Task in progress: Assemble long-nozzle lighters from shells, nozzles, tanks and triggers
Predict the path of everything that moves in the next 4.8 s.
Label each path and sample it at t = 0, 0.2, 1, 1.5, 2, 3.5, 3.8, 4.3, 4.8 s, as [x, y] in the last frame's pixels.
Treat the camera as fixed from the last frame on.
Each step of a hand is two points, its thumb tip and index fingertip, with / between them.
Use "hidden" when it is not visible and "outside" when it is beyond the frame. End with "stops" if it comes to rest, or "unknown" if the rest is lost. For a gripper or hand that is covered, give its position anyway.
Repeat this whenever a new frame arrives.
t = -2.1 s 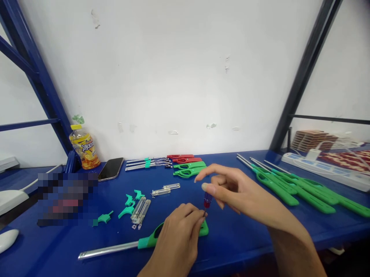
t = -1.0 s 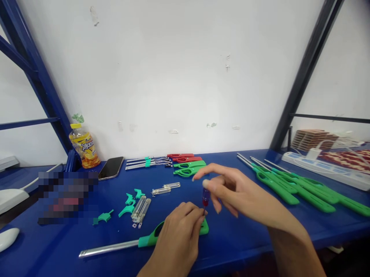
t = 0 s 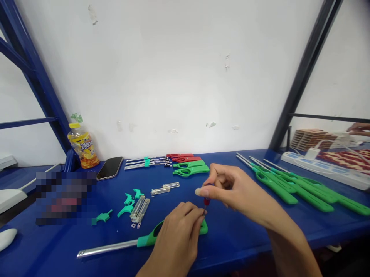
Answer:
small screwdriver with red and blue handle: [206, 202] [212, 190] [200, 182] [197, 194] [195, 196] stops
assembled green long-nozzle lighter: [154, 237] [154, 237] [159, 236] [164, 233] [164, 224] [202, 165] [220, 157] [219, 162] [213, 159]
left hand: [199, 215]/[209, 218] [199, 215]/[209, 218] [181, 226]/[189, 212] [147, 241]/[170, 219] [153, 231]/[175, 216] [146, 190]/[161, 183] [151, 194]/[169, 189] [153, 195]/[171, 190] [155, 196]/[172, 194]
right hand: [194, 192]/[213, 191] [204, 172]/[217, 180] [207, 175]/[207, 177] [210, 200]/[207, 196] [194, 181]/[197, 193] [207, 184]/[203, 158] [226, 176]/[229, 159] [227, 189]/[226, 164] [223, 180]/[222, 165]

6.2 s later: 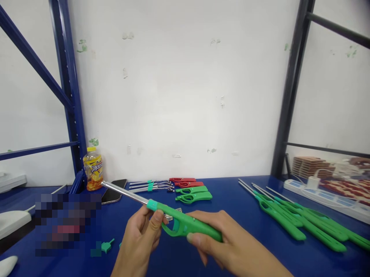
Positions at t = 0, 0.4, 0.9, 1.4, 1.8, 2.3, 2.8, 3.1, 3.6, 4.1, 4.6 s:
assembled green long-nozzle lighter: [172, 216] [175, 213] [168, 211] [177, 205] [173, 206] [171, 207] [171, 203] [170, 206] [170, 204] stops
left hand: [163, 207]/[165, 220] [163, 202]/[164, 217] [166, 201]/[171, 197] [203, 249]/[175, 200] [195, 229]/[176, 207] [197, 229]/[176, 214] [195, 229]/[175, 204] [194, 230]/[174, 211] [195, 231]/[176, 213] [195, 230]/[174, 212] [195, 227]/[169, 200]
right hand: [185, 236]/[186, 249] [188, 242]/[174, 199] [170, 251]/[164, 194] [180, 240]/[171, 197] [175, 243]/[170, 198] [176, 248]/[166, 206] [175, 245]/[165, 204] [178, 247]/[161, 203] [178, 251]/[161, 203] [179, 248]/[161, 204] [180, 249]/[160, 211]

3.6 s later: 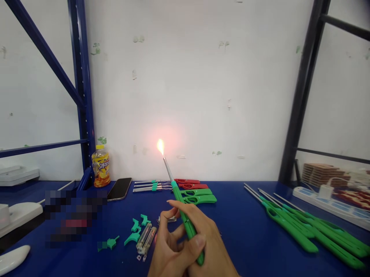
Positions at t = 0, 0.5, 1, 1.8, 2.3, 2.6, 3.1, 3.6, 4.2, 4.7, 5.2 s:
assembled green long-nozzle lighter: [180, 204] [180, 204] [181, 202] [190, 200] [242, 198] [245, 207] hidden hidden [246, 212] stops
hollow green lighter shell half: hidden hidden hidden hidden hidden hidden hidden [196, 203] [189, 205] [188, 211] [191, 227]
green lighter shell cover half: [199, 199] [199, 199] [199, 199] [199, 199] [199, 199] [199, 199] [199, 199] [194, 202] [184, 203] [189, 205] [201, 200]
left hand: [202, 233]/[182, 213] [202, 232]/[180, 212] [203, 229]/[174, 200] [191, 215]/[175, 194] [148, 198]/[160, 192] [131, 202]/[159, 205] [133, 206]/[159, 208] [133, 199]/[155, 214] [166, 201]/[166, 200] [171, 203]/[169, 203] [171, 206]/[169, 207]
right hand: [184, 252]/[167, 203] [185, 250]/[167, 203] [186, 251]/[166, 210] [194, 232]/[179, 209] [243, 204]/[231, 199] [252, 222]/[239, 211] [223, 207]/[216, 200] [205, 206]/[204, 199] [198, 211]/[196, 207] [197, 214]/[195, 208] [206, 205]/[206, 199]

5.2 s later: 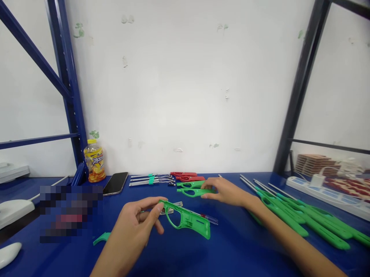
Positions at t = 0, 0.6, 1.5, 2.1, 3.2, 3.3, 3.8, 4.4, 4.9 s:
hollow green lighter shell half: [187, 219] [187, 229] [199, 252] [199, 253] [196, 255] stops
green lighter shell cover half: [197, 192] [201, 196] [191, 199] stops
metal nozzle with teal collar and wires: [151, 182] [151, 182] [151, 182] hidden [164, 228] [164, 228] [166, 229] stops
left hand: [166, 200]/[164, 201] [169, 210]/[167, 214] [163, 253]/[169, 258] [161, 260]/[169, 253] [165, 228]/[178, 217] [165, 228]/[181, 216] [167, 230]/[182, 214] [166, 225]/[180, 219] [166, 227]/[180, 222]
right hand: [202, 197]/[202, 191] [206, 200]/[205, 193] [186, 193]/[184, 185] unknown

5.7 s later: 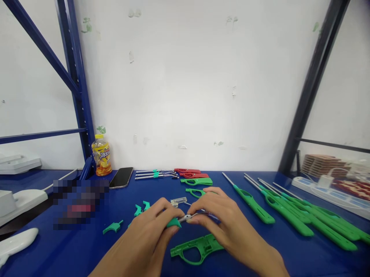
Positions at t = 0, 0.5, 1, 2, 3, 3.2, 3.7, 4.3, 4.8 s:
hollow green lighter shell half: [202, 246] [202, 246] [202, 246] [205, 254] stops
metal nozzle with teal collar and wires: [174, 223] [165, 221] [166, 241] [169, 250] [169, 252] [169, 252] [169, 253] [164, 255] [164, 255]
left hand: [174, 222]/[188, 219] [162, 219]/[171, 223] [159, 240]/[169, 245] [157, 250]/[173, 252] [160, 258]/[174, 256] [168, 253]/[176, 255] [168, 244]/[174, 243] [148, 211]/[148, 221] [155, 219]/[149, 229]
right hand: [189, 217]/[189, 220] [204, 222]/[200, 209] [205, 236]/[203, 233] [211, 255]/[206, 248] [215, 261]/[214, 254] [215, 262]/[215, 258] stops

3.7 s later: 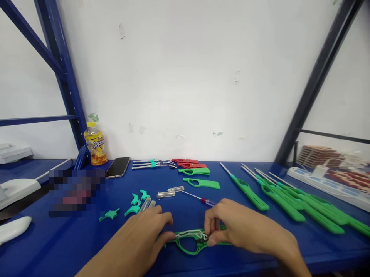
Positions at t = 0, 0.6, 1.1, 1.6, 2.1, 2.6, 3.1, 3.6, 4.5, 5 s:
metal nozzle with teal collar and wires: [165, 239] [160, 241] [160, 241] [160, 241] [160, 241] [160, 241] [160, 241] [160, 241] [155, 242] [154, 243]
clear plastic fuel tank: [151, 205] [151, 205] [153, 208] [165, 200] [166, 206] [168, 214] stops
teal plastic trigger: [110, 214] [110, 214] [110, 214] [110, 214] [110, 214] [110, 214] [112, 215] [134, 221] [192, 238] [195, 241]
left hand: [165, 231]/[170, 229] [144, 200]/[145, 209] [151, 207]/[146, 217] [161, 200]/[156, 212] [163, 203]/[161, 212] [156, 207]/[159, 211] [98, 213]/[113, 208] unknown
right hand: [209, 248]/[209, 243] [208, 249]/[209, 244] [209, 248]/[210, 243] [209, 247]/[209, 243] [208, 248]/[209, 243] [209, 247]/[209, 244] [209, 245]/[211, 243] [205, 242]/[210, 245] [203, 240]/[207, 244] [202, 245]/[207, 246]

